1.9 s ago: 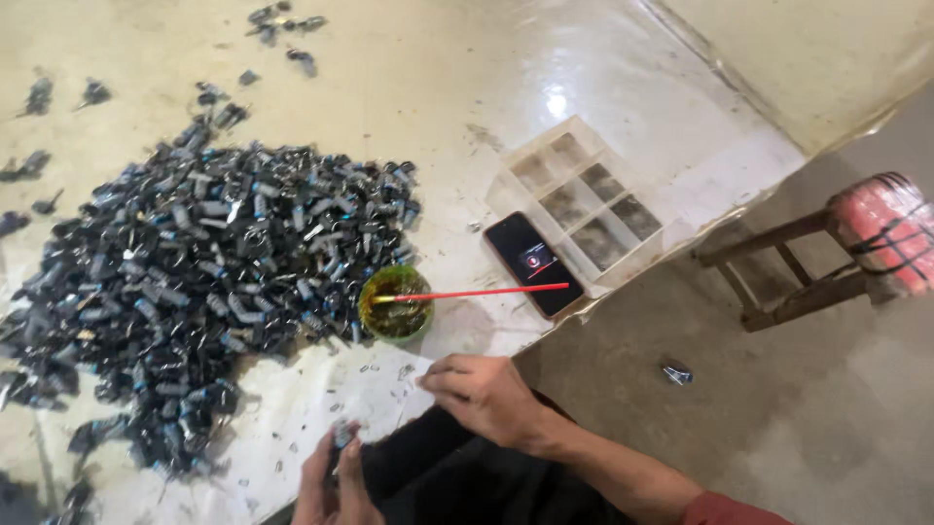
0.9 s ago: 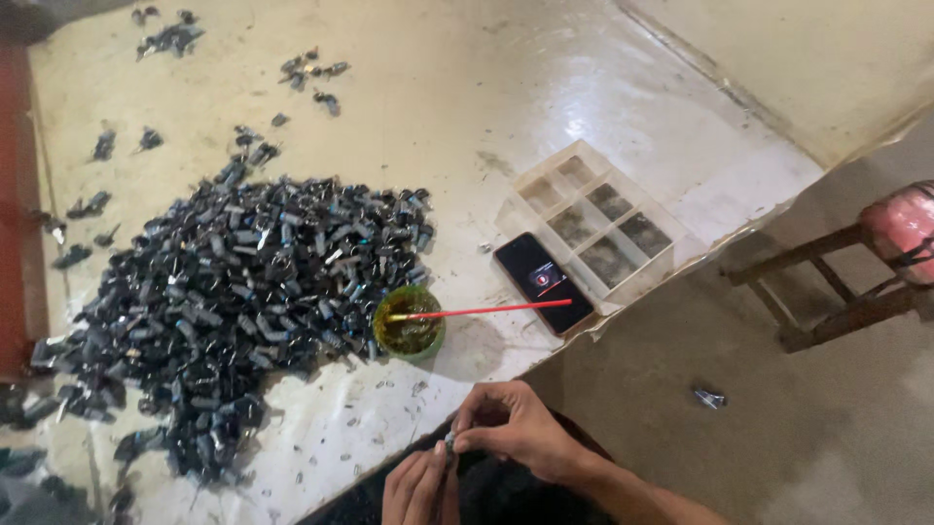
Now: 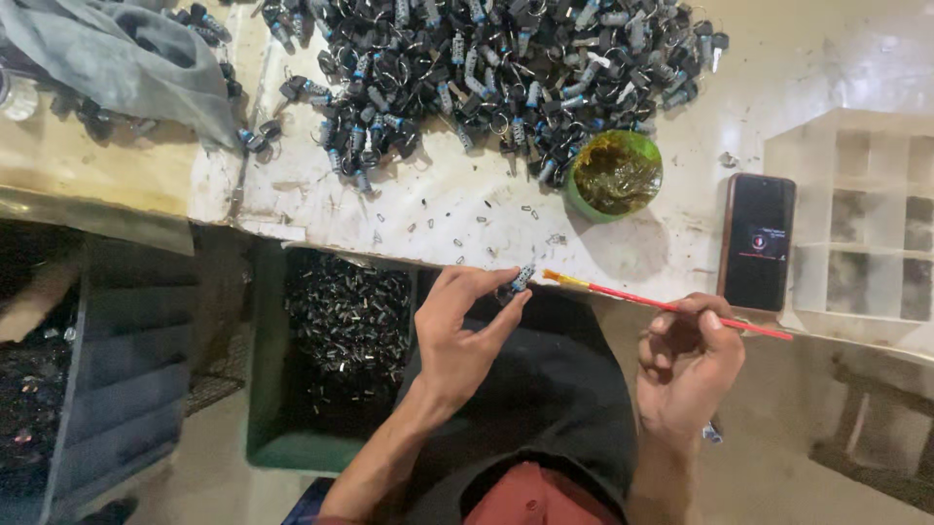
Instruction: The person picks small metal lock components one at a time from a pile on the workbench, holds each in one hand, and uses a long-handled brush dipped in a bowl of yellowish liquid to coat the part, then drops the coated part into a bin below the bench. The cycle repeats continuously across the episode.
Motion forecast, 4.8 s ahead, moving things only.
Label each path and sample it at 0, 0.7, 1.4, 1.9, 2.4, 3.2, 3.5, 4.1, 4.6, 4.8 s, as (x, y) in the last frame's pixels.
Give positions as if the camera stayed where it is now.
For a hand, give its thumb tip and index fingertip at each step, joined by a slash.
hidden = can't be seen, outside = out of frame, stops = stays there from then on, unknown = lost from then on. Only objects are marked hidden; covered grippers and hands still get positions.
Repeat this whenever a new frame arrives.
red long-handled brush: (667, 306) (764, 282) (715, 221) stops
grey and blue lock cylinder with keys: (520, 281) (501, 295) hidden hidden hidden hidden hidden hidden hidden hidden
grey and blue lock cylinder with keys: hidden hidden (386, 211) (452, 281) (467, 289) (543, 344) (549, 355) (553, 318) (554, 296) (554, 306)
left hand: (519, 299)/(509, 272) (493, 308)/(482, 282) (395, 220)/(377, 204) (464, 295)/(459, 267) (480, 295)/(475, 271) (534, 338)/(547, 350) (541, 363)/(545, 364) (546, 336)/(544, 321) (527, 334)/(535, 307) (541, 328)/(540, 311)
right hand: (712, 319)/(686, 311) (804, 297)/(767, 281) (545, 303)/(555, 261) (565, 276)/(569, 268) (555, 300)/(559, 270) (560, 343)/(571, 334) (563, 357)/(568, 327) (565, 320)/(563, 298) (576, 298)/(576, 285) (570, 309)/(576, 303)

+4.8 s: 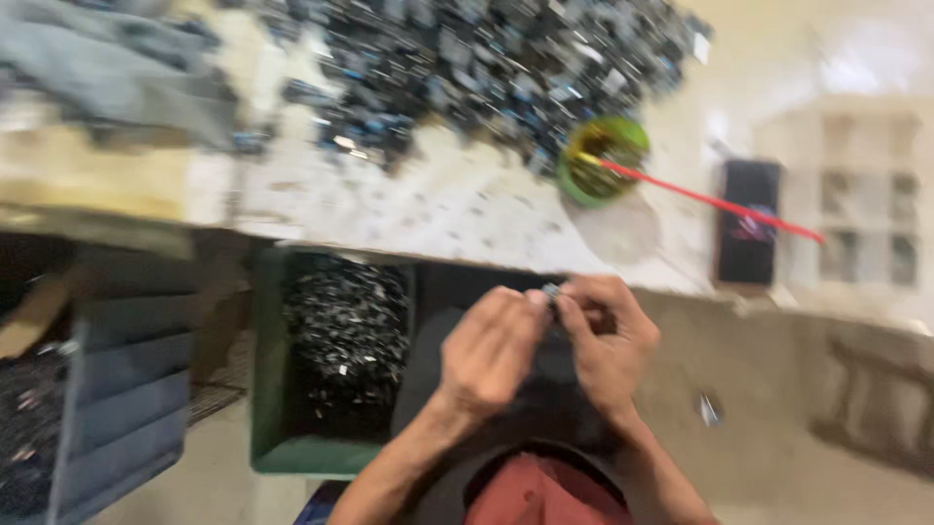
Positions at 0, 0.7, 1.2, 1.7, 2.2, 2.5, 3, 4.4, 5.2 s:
red long-handled brush: (700, 197) (700, 197) (700, 197) (734, 216) (663, 291) (651, 289) (613, 224) stops
grey and blue lock cylinder with keys: (550, 295) (555, 307) (558, 308) (524, 277) (525, 275) (525, 276) hidden hidden hidden
grey and blue lock cylinder with keys: hidden hidden hidden hidden hidden hidden hidden (480, 249) (534, 265)
left hand: (538, 315)/(536, 298) (542, 326)/(539, 303) (537, 323)/(544, 285) (517, 297)/(510, 266) (528, 292)/(514, 262) (526, 296)/(513, 266) (403, 187)/(372, 159) (491, 265)/(480, 247) (525, 291)/(520, 264)
right hand: (566, 297)/(571, 291) (568, 312)/(578, 304) (566, 318)/(564, 295) (738, 227)/(716, 220) (711, 310)/(695, 297) (704, 312)/(688, 298) (554, 277)/(565, 245) (550, 236)/(551, 235) (565, 263)/(569, 250)

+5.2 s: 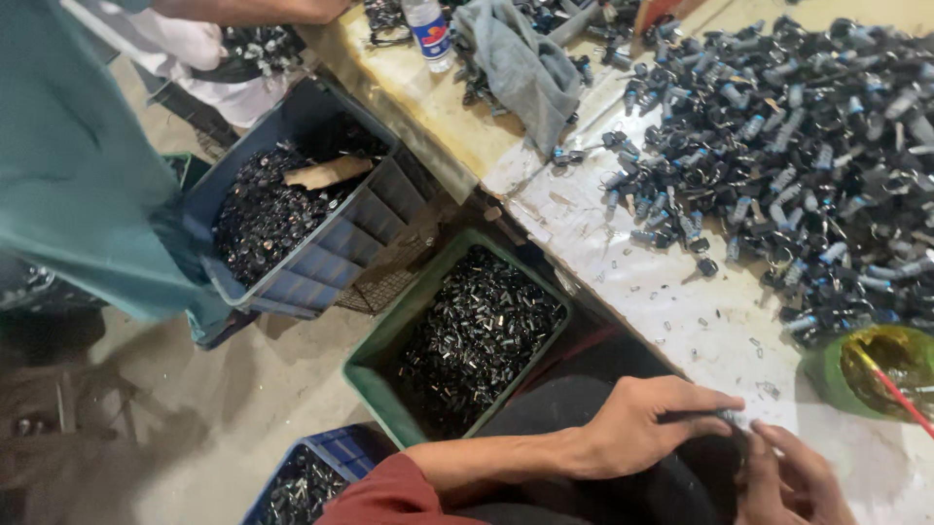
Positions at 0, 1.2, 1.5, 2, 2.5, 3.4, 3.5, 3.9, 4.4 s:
red long-handled brush: (916, 414) (916, 414) outside outside (925, 434) stops
grey and blue lock cylinder with keys: (731, 417) (708, 419) (721, 399) (734, 413) hidden hidden hidden hidden hidden
grey and blue lock cylinder with keys: hidden hidden hidden hidden hidden (676, 307) (698, 361) (731, 433) (726, 462)
left hand: (715, 433)/(728, 406) (696, 433)/(725, 409) (711, 412)/(719, 384) (722, 428)/(731, 397) (624, 364)/(627, 329) (688, 325)/(688, 298) (705, 377)/(708, 350) (715, 443)/(728, 420) (698, 452)/(712, 473)
right hand: (761, 441)/(775, 433) outside outside outside (926, 495)/outside (750, 444)/(746, 429) (756, 451)/(757, 447) (743, 458)/(763, 451) (743, 482)/(761, 483)

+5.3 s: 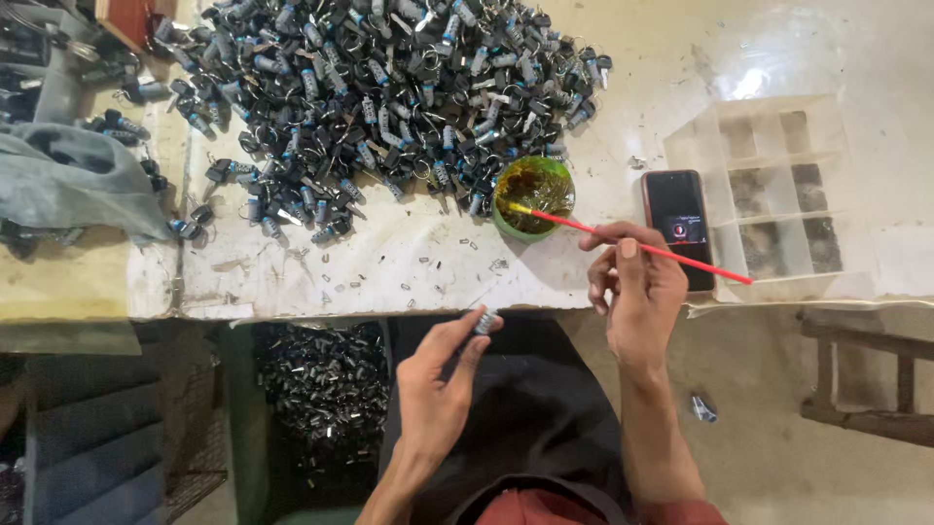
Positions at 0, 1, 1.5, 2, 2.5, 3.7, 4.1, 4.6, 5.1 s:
red long-handled brush: (630, 244) (612, 312) (623, 234) (623, 234) (623, 234) (669, 266) (632, 309) (601, 229) (601, 229)
grey and blue lock cylinder with keys: hidden hidden hidden (358, 312) (503, 331) (482, 327) (479, 327) hidden hidden
pile of lock cylinders with keys: (387, 95) (387, 95) (387, 95) (387, 95) (387, 95) (387, 95) (387, 95) (387, 95) (381, 71)
left hand: (484, 341)/(481, 309) (484, 332)/(465, 309) (394, 315)/(358, 293) (360, 317)/(342, 307) (496, 349)/(498, 321) (484, 344)/(468, 319) (483, 343)/(467, 318) (388, 348)/(347, 323) (354, 141)/(284, 101)
right hand: (640, 244)/(626, 230) (651, 318)/(629, 311) (598, 259)/(593, 241) (498, 327)/(491, 290) (538, 339)/(527, 324) (700, 265)/(668, 271) (665, 309)/(640, 310) (596, 245)/(597, 236) (483, 318)/(478, 270)

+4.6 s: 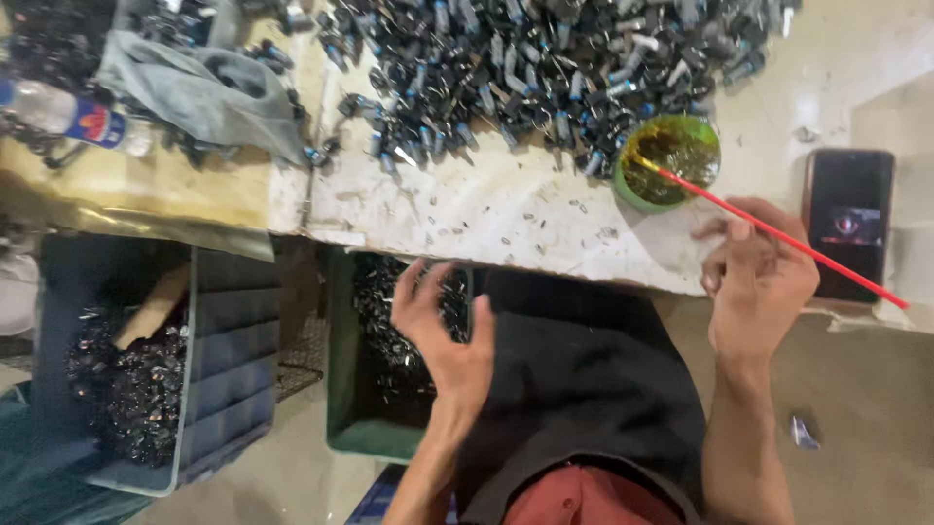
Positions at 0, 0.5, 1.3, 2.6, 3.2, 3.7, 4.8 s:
grey and blue lock cylinder with keys: hidden hidden hidden (541, 268) (606, 302) (610, 302) (572, 290)
pile of lock cylinders with keys: (555, 58) outside (545, 24) (524, 129) stops
left hand: (482, 298)/(447, 267) (480, 81)/(417, 34) (425, 24)/(415, 13) (552, 278)/(532, 251) (576, 334)/(568, 307) (580, 329)/(572, 311) (580, 308)/(579, 278)
right hand: (738, 225)/(741, 215) (583, 286)/(588, 234) (586, 271)/(584, 238) (638, 302)/(634, 292) (631, 308)/(641, 304) (639, 298)/(654, 291) (626, 287)/(630, 275)

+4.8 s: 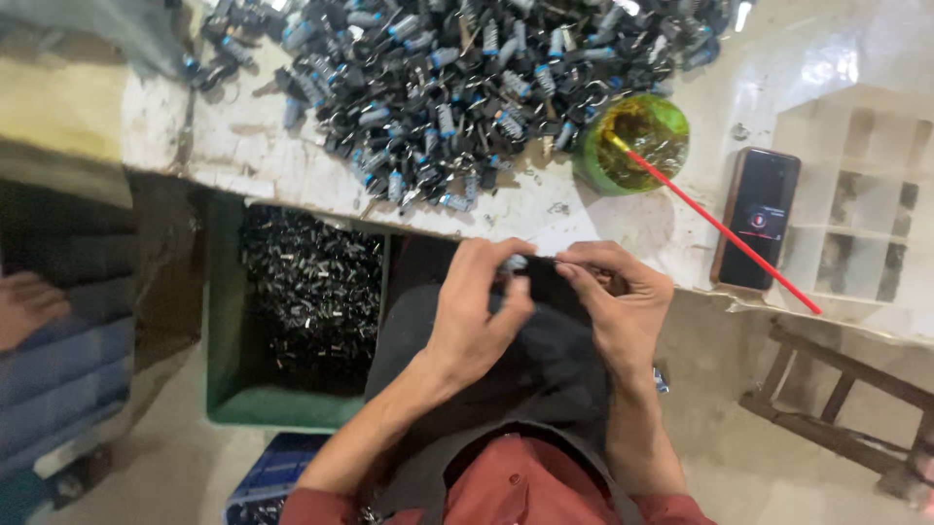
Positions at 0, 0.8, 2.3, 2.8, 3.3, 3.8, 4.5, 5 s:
red long-handled brush: (717, 225) (717, 225) (717, 225) (717, 225) (717, 225) (714, 229) (665, 295) (704, 224)
grey and blue lock cylinder with keys: (514, 265) (526, 242) (447, 287) hidden hidden hidden hidden hidden
grey and blue lock cylinder with keys: (454, 200) (454, 200) (454, 200) (435, 197) (546, 292) (522, 262) (527, 266) hidden
left hand: (520, 284)/(524, 254) (526, 251)/(523, 213) (437, 292)/(439, 270) (442, 216)/(452, 188) (543, 304)/(537, 281) (514, 280)/(519, 247) (525, 284)/(515, 252) (405, 205)/(385, 184)
right hand: (562, 264)/(569, 253) (585, 274)/(589, 265) (538, 266)/(548, 228) (554, 300)/(551, 286) (557, 297)/(565, 286) (703, 251)/(718, 228) (718, 303)/(690, 301) (645, 238)/(653, 226)

